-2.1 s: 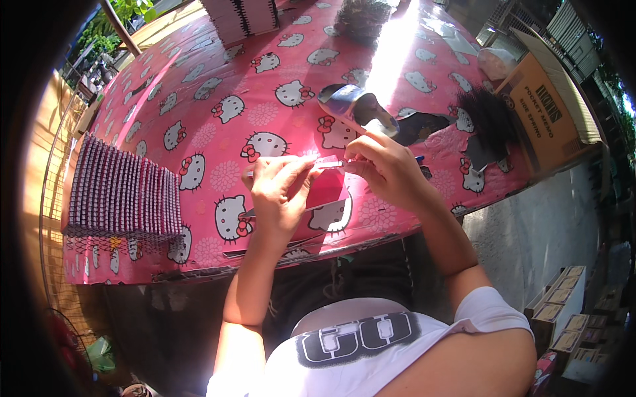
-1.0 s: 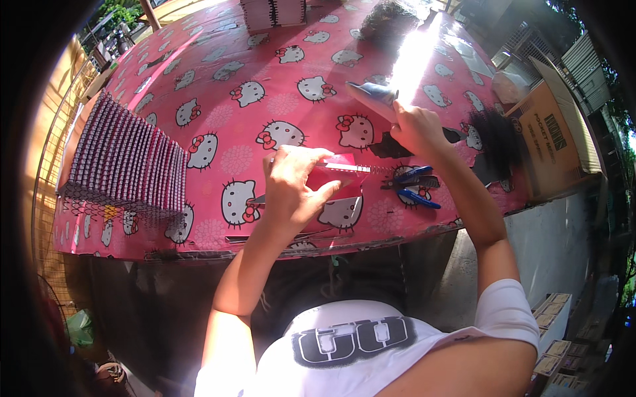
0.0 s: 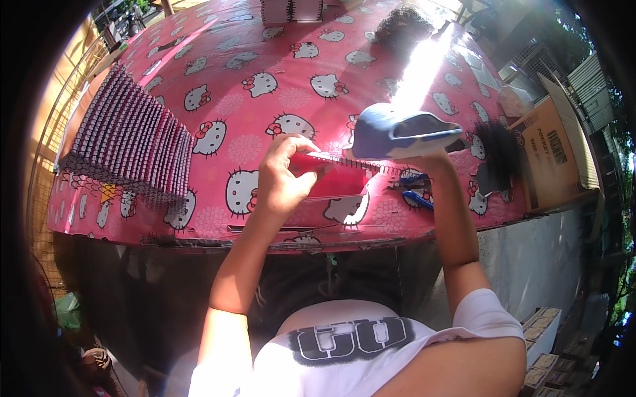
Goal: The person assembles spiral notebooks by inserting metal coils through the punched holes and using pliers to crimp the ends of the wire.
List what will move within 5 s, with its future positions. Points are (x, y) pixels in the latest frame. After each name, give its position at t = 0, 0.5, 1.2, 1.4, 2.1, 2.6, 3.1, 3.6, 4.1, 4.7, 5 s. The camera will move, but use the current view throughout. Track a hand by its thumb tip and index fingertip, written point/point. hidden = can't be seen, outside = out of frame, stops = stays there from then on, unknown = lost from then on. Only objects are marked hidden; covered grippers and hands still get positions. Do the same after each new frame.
blue and white slide sandal: (402, 133) (341, 118) (378, 116) stops
blue-handled pliers: (413, 190) (413, 190) (414, 190) (379, 208) (415, 166) (440, 172) stops
pink notebook: (336, 176) (328, 169) (324, 168) (328, 169) (132, 93) (90, 109) (79, 109) hidden hidden hidden hidden
pink notebook: hidden hidden hidden hidden (327, 171) (327, 171) (327, 171) (340, 172) (348, 170) stops
black wire coil: (358, 165) (345, 157) (348, 171) (343, 172) (88, 70) hidden hidden hidden hidden hidden hidden
black wire coil: hidden hidden hidden hidden hidden hidden hidden (396, 166) (393, 155) (389, 151) (378, 150)
left hand: (321, 163)/(311, 147) (290, 166)/(291, 137) (325, 212)/(337, 188) (337, 192)/(326, 184) (83, 134)/(76, 146) (59, 143)/(55, 144) (308, 124)/(308, 111) (325, 157)/(332, 147) (354, 155)/(345, 146) (350, 152)/(342, 145) (343, 158)/(340, 144)
right hand: (381, 145)/(373, 118) (368, 132)/(362, 108) (409, 208)/(417, 181) (380, 225)/(387, 195) (409, 180)/(417, 163) (484, 130)/(495, 127) (485, 138)/(490, 132) (395, 171)/(396, 153) (381, 158)/(385, 145) (375, 155)/(381, 146) (368, 152)/(372, 143)

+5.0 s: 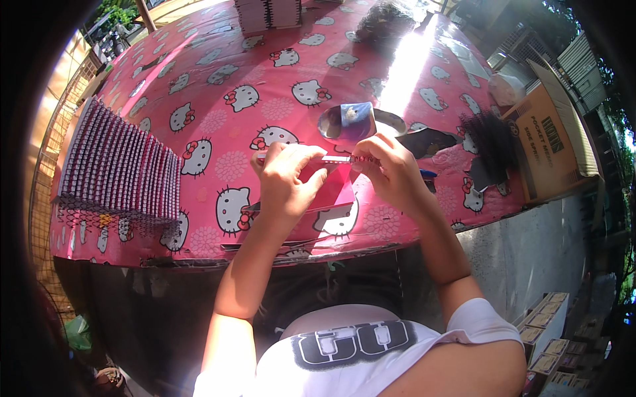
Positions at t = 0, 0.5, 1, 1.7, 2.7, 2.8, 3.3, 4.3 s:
blue and white slide sandal: (360, 122) (360, 122) (407, 150) (344, 126) (367, 128) stops
pink notebook: (335, 180) (335, 183) (339, 187) (317, 184) (299, 190) (262, 196) hidden (39, 174)
black wire coil: (364, 160) (347, 169) (368, 180) (333, 170) (335, 173) (264, 150) (74, 107) hidden
left hand: (328, 170)/(323, 157) (328, 179)/(326, 164) (330, 184)/(324, 165) (278, 174)/(281, 147) (298, 184)/(301, 165) (268, 185)/(267, 168) unknown
right hand: (353, 162)/(357, 153) (354, 160)/(357, 150) (388, 151)/(387, 128) (365, 146)/(359, 122) (302, 181)/(310, 163) (272, 177)/(276, 162) unknown

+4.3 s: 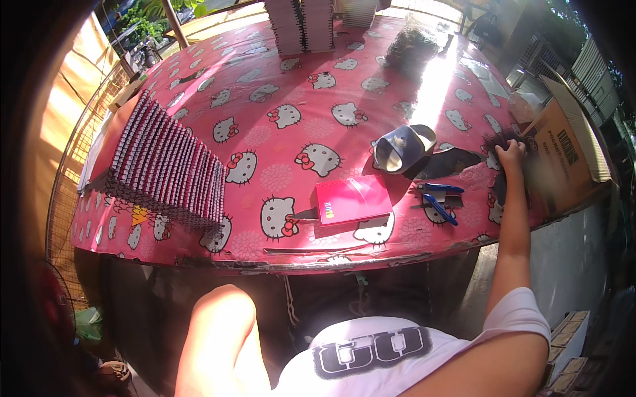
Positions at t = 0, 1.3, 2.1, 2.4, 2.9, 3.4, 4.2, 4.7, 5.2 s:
blue and white slide sandal: (403, 148) (403, 148) (403, 148) (403, 148) (403, 148) (403, 148) (433, 169) (358, 152) (395, 136)
pink notebook: (353, 199) (366, 202) (373, 205) (371, 202) (372, 205) (367, 203) (363, 201) (352, 198) (332, 176)
black wire coil: hidden (412, 183) (412, 192) (401, 194) (387, 194) (394, 192) (390, 197) (368, 188) (344, 169)
left hand: outside (364, 196)/(366, 182) (376, 200)/(366, 191) (367, 205)/(364, 190) (365, 208)/(366, 191) (363, 202)/(364, 189) (367, 196)/(357, 171) (319, 191)/(316, 167) (333, 200)/(325, 195)
right hand: (504, 144)/(512, 143) (402, 188)/(402, 177) (400, 196)/(399, 188) (391, 196)/(392, 187) (381, 198)/(386, 189) (415, 162)/(414, 152) (409, 178)/(407, 153) (382, 166)/(376, 140) (435, 203)/(441, 168)

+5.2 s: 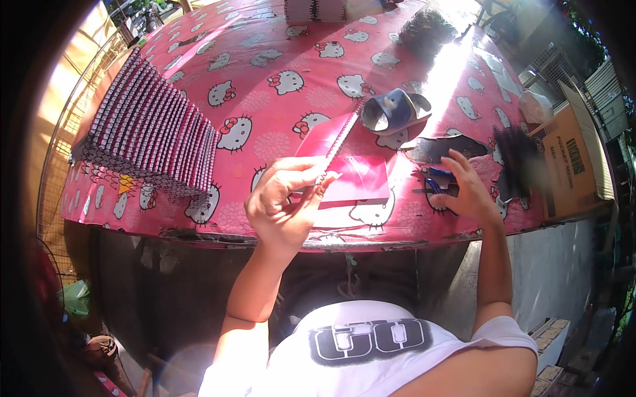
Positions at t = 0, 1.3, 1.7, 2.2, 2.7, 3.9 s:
pink notebook: (326, 149) (101, 97) (99, 93) hidden hidden hidden
black wire coil: hidden hidden hidden (421, 154) (410, 172) (380, 180)
left hand: (325, 176)/(316, 170) (72, 130)/(70, 135) (302, 110)/(303, 84) (354, 173)/(346, 154) (366, 178)/(369, 166) (359, 189)/(358, 175)
right hand: (434, 187)/(442, 151) (474, 143)/(488, 132) (507, 138)/(511, 138) (422, 159)/(426, 150) (397, 175)/(401, 165) (377, 183)/(382, 177)

